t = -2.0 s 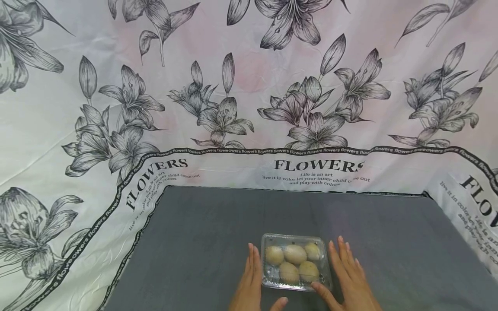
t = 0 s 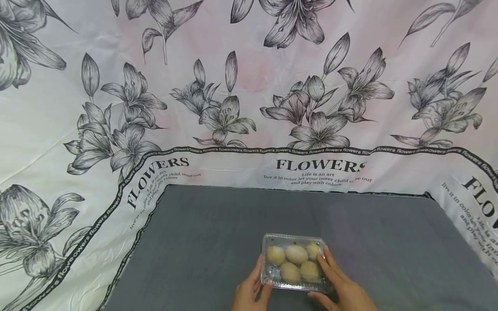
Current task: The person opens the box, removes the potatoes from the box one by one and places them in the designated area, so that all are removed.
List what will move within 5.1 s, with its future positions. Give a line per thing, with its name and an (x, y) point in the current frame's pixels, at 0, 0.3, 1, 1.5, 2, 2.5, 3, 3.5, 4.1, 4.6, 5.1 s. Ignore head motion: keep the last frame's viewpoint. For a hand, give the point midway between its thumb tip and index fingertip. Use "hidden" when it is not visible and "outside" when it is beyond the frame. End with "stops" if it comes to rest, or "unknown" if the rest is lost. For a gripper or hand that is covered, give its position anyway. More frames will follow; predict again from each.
right hand: (315, 273) (315, 271) (315, 269) (316, 269) (316, 269) (320, 260) (325, 250) (326, 241) (330, 232) (331, 225) (331, 220)

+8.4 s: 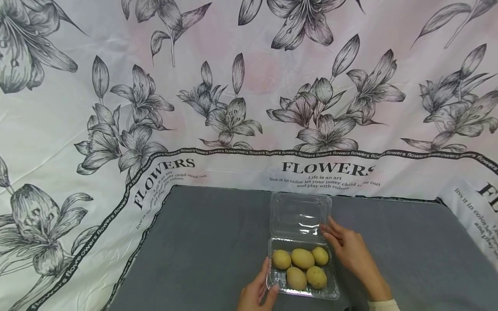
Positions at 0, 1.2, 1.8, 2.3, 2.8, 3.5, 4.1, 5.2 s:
right hand: (328, 223) (328, 225) (328, 227) (327, 227) (328, 226) (326, 237) (321, 258) (318, 270)

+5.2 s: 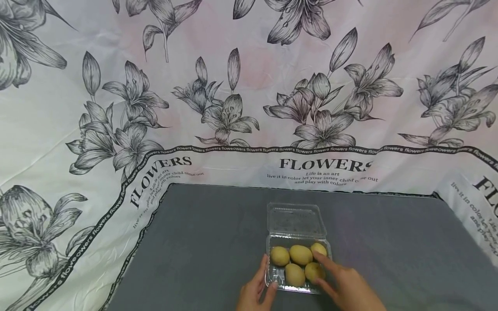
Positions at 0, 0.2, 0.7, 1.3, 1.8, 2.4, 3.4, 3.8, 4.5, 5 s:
round yellow potato: (315, 273) (315, 273) (315, 273) (314, 272) (314, 273) (314, 273) (317, 272) (314, 270) (317, 264) (325, 259)
right hand: (316, 266) (316, 267) (314, 269) (313, 272) (312, 273) (313, 274) (316, 272) (313, 271) (317, 264) (326, 260)

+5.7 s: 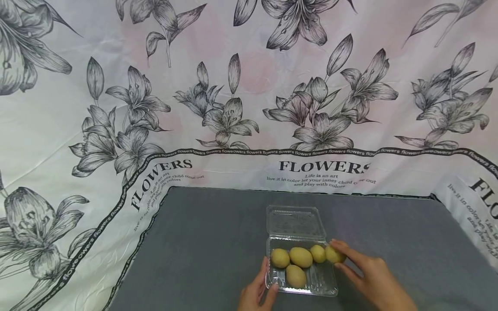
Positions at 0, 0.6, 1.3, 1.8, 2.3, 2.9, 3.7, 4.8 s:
round yellow potato: (335, 253) (339, 247) (343, 244) (344, 242) (344, 243) stops
right hand: (335, 254) (339, 248) (344, 245) (345, 242) (344, 243) (342, 243) (343, 244) (340, 239)

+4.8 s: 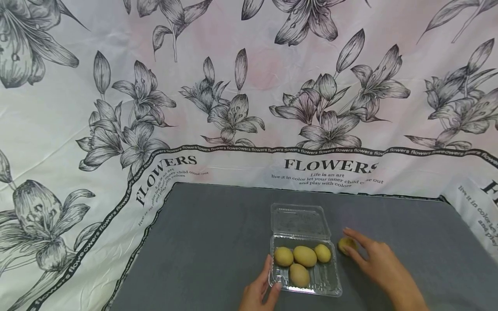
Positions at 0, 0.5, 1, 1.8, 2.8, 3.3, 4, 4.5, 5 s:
right hand: (346, 239) (331, 239) (319, 248) (304, 262) (303, 272) (300, 276) (296, 279) stops

